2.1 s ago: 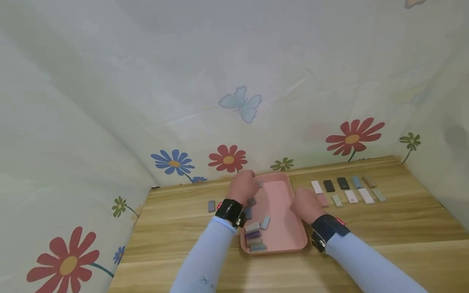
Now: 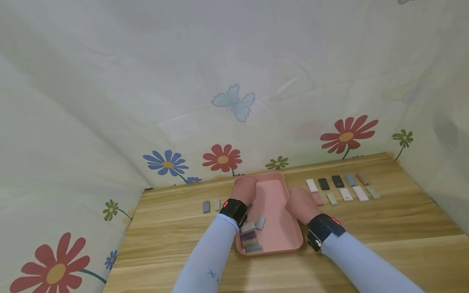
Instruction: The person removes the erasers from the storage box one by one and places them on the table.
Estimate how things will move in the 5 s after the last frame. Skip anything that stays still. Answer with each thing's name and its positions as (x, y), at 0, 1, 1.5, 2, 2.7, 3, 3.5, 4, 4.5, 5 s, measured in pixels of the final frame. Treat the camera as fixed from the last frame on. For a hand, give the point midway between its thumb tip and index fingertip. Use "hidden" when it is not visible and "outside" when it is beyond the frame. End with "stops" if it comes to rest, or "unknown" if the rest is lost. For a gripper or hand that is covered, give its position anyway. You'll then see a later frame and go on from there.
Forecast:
gray-green eraser: hidden (200, 182) (195, 203) (195, 203) (195, 206) stops
left hand: (256, 187) (207, 181) (199, 203) (199, 205) (208, 192) (228, 186) (254, 194) (256, 196) (256, 197) (260, 198)

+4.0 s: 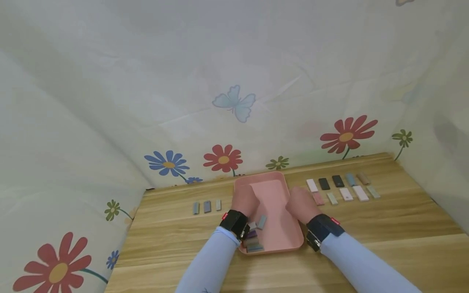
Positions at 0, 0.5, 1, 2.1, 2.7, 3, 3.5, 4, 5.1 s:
dark gray eraser: hidden hidden hidden (188, 197) hidden hidden hidden (185, 210) (185, 210)
left hand: (256, 196) (257, 197) (261, 198) (196, 196) (193, 202) (193, 203) (205, 187) (250, 193) (268, 218)

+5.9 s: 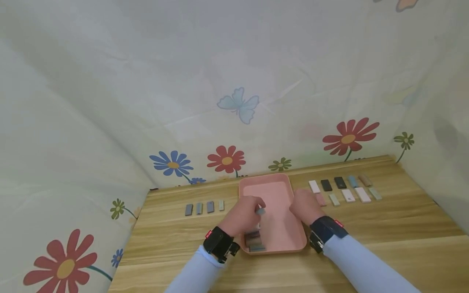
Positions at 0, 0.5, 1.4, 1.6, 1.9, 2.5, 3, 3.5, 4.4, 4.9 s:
light blue eraser: (261, 212) (212, 190) (178, 207) (179, 207) (178, 208) stops
left hand: (265, 209) (218, 188) (183, 205) (184, 205) (183, 206) (190, 196) (235, 195) (263, 222) (263, 229) (264, 230)

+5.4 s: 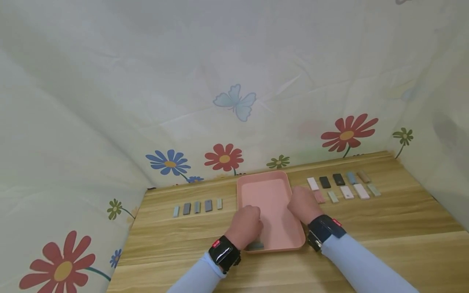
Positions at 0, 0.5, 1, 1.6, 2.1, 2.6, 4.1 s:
white eraser: hidden (239, 190) (219, 213) (220, 221) stops
left hand: (262, 219) (244, 194) (223, 206) (220, 213) (228, 202) (260, 220) (261, 234)

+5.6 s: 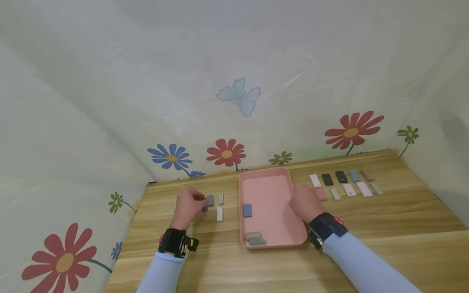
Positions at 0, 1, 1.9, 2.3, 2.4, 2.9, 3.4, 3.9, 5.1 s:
wide blue eraser: (247, 210) (247, 210) hidden hidden hidden hidden (232, 204) (195, 210) (198, 214)
left hand: (212, 198) (216, 199) (258, 210) (255, 213) (255, 213) (257, 215) (238, 204) (201, 209) (206, 213)

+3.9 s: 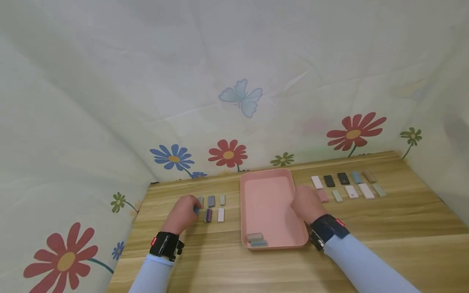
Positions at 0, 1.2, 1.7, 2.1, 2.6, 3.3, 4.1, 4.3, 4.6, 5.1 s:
tan eraser: (254, 236) (254, 236) (254, 236) hidden hidden (258, 233) (219, 195) (200, 192) (182, 202) (186, 215)
left hand: (203, 209) (207, 214) (250, 214) (262, 231) (262, 236) (262, 232) (225, 194) (208, 191) (190, 200) (191, 212)

